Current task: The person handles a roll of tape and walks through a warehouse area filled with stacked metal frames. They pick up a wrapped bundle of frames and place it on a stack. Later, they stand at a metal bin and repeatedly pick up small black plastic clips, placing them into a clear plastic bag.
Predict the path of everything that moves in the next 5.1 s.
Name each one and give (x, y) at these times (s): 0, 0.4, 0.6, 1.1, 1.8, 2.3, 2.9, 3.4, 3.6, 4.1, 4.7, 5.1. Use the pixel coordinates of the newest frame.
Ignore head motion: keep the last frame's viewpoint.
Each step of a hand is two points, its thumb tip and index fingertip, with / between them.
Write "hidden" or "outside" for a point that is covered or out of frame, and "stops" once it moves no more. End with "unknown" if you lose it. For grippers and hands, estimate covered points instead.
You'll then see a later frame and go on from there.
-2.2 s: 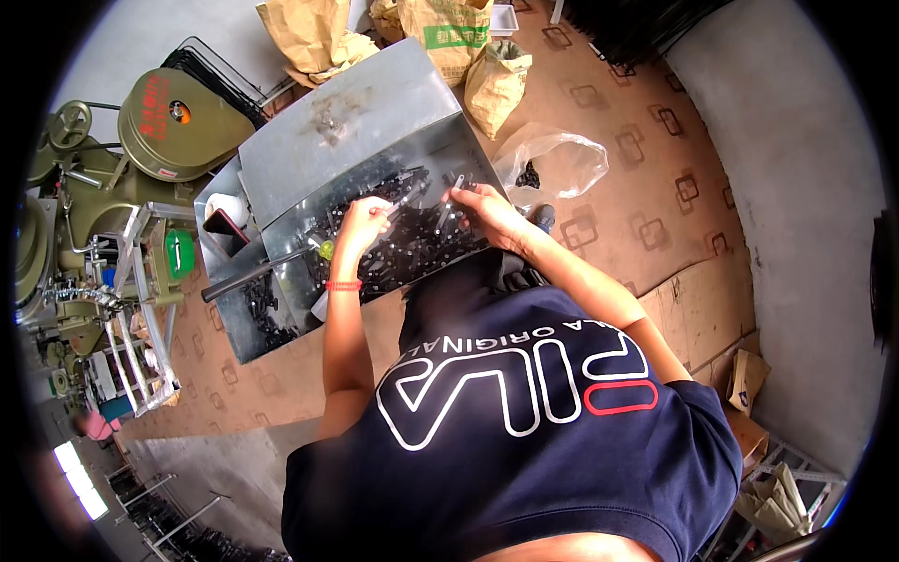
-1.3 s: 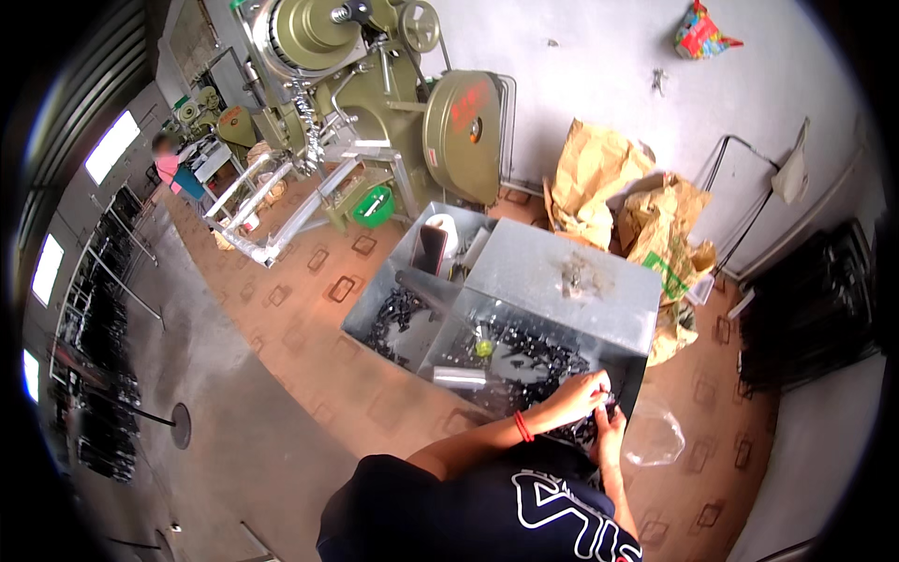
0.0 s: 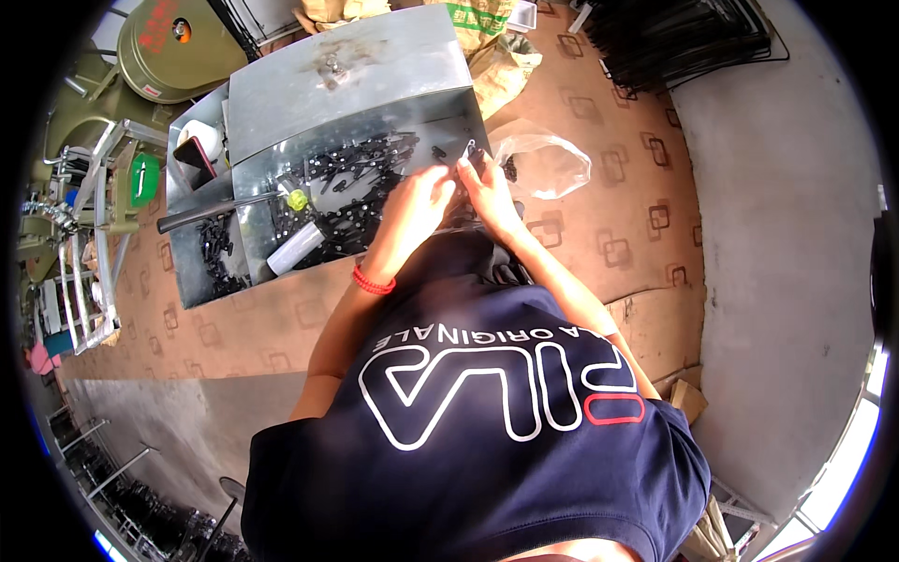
black plastic clip: (469, 155) (472, 152) (468, 153) (463, 154) (468, 166) (452, 163) (457, 162) (465, 156) (462, 156) (466, 161) stops
left hand: (449, 181)/(441, 177) (286, 451)/(150, 292) (217, 527)/(97, 426) (214, 554)/(119, 502) (408, 164)/(413, 152) (398, 158)/(397, 158) (404, 174)/(404, 164) (440, 196)/(440, 196) (439, 196)/(441, 194) (418, 191)/(411, 193) (432, 198)/(427, 196) (441, 187)/(432, 192)
right hand: (461, 160)/(458, 165) (465, 157)/(460, 166) (462, 157)/(458, 164) (458, 159)/(455, 164) (461, 153)/(458, 164) (446, 164)/(441, 172) stops

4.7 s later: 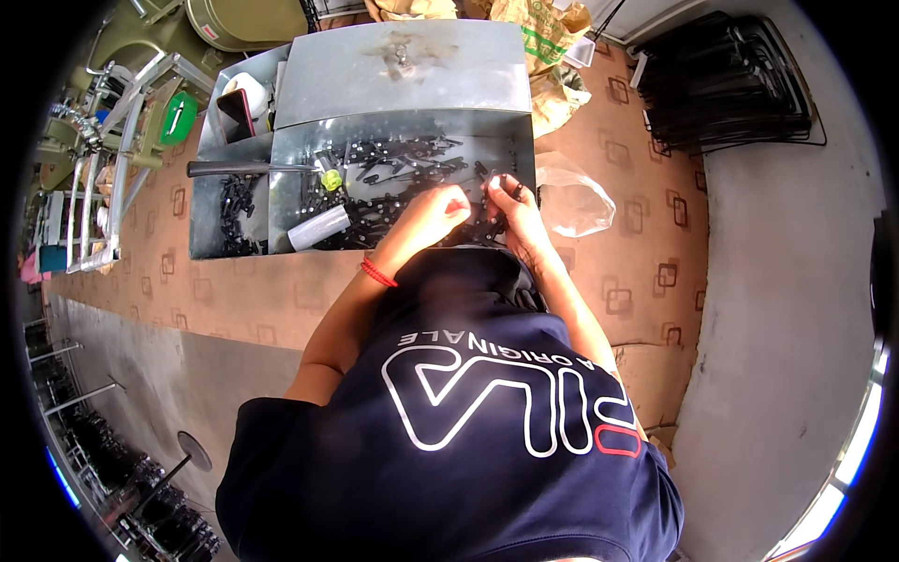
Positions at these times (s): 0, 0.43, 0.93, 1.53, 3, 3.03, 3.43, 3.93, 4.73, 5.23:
black plastic clip: (506, 184) (503, 185) (505, 184) (483, 183) (474, 189) (474, 189) (492, 186) (499, 190) (478, 177) (501, 174)
left hand: (464, 211)/(459, 208) (475, 202)/(465, 205) (479, 212)/(473, 209) (467, 200)/(463, 202) (450, 195)/(449, 191) (450, 195)/(449, 190) (458, 199)/(458, 195) (484, 211)/(488, 217) (470, 191)/(471, 193) (440, 172)/(443, 169)
right hand: (490, 181)/(484, 189) (493, 181)/(485, 187) (496, 178)/(485, 186) (505, 173)/(490, 184) (497, 175)/(486, 186) (497, 175)/(486, 186) (500, 175)/(488, 175) (505, 184)/(493, 161) (488, 202)/(486, 200) (495, 207)/(488, 197)

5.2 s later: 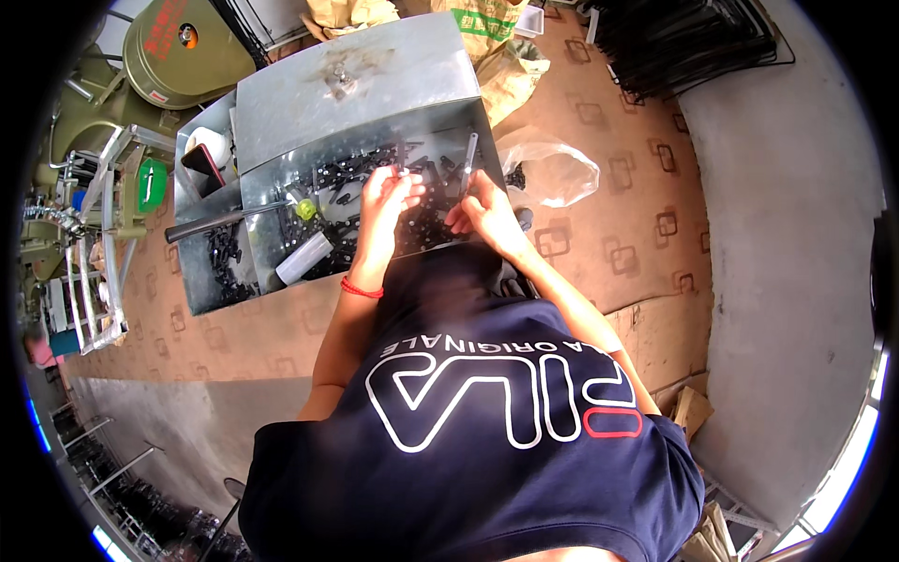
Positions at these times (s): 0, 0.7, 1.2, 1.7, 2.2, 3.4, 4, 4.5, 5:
black plastic clip: (468, 164) (469, 174) (465, 177) (460, 178) (459, 192) (453, 183) (439, 201) (443, 181) (446, 186)
black plastic clip: hidden hidden hidden hidden (394, 192) (431, 200) (418, 182) (382, 186) (438, 204)
left hand: (406, 177)/(409, 173) (375, 191)/(376, 170) (385, 218)/(388, 213) (386, 227)/(385, 218) (383, 205)/(390, 191) (419, 205)/(426, 193) (421, 177)/(424, 187) (382, 188)/(388, 171) (441, 196)/(449, 192)
right hand: (469, 199)/(460, 191) (459, 206)/(463, 207) (458, 209)/(462, 208) (457, 211)/(459, 208) (464, 219)/(448, 199) (453, 202)/(451, 199) (449, 211)/(447, 215) (454, 208)/(452, 209) (452, 205)/(448, 207)

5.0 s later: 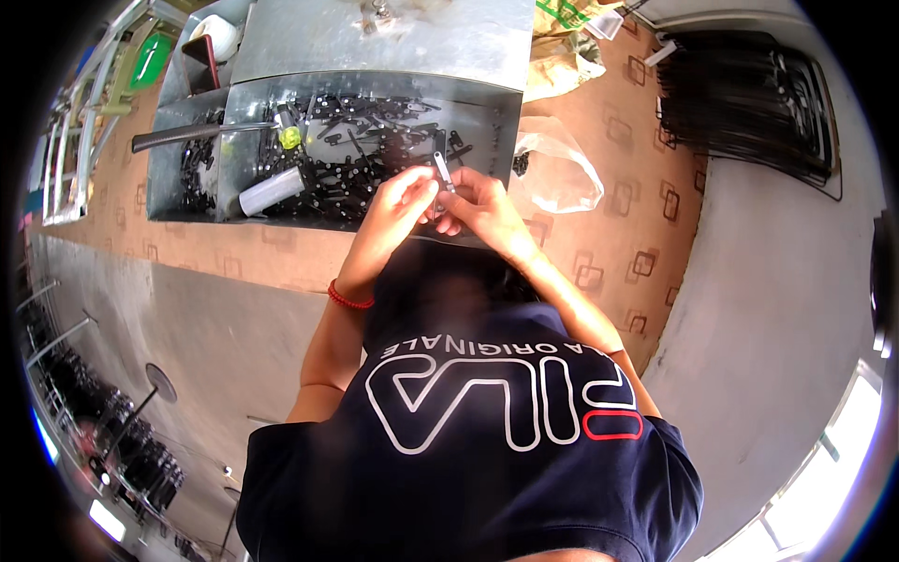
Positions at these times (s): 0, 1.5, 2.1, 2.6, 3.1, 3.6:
black plastic clip: (444, 173) (555, 151) (471, 172) (426, 169) hidden hidden
black plastic clip: (428, 190) (390, 246) (405, 228) (415, 179) hidden hidden
left hand: (434, 183)/(445, 180) (397, 263)/(387, 225) (422, 239)/(401, 212) (428, 185)/(395, 181) (436, 226)/(418, 220) (512, 277)/(496, 277)
right hand: (442, 196)/(438, 194) (566, 157)/(554, 164) (477, 173)/(456, 167) (439, 173)/(416, 171) (442, 180)/(414, 182) (498, 87)/(470, 104)

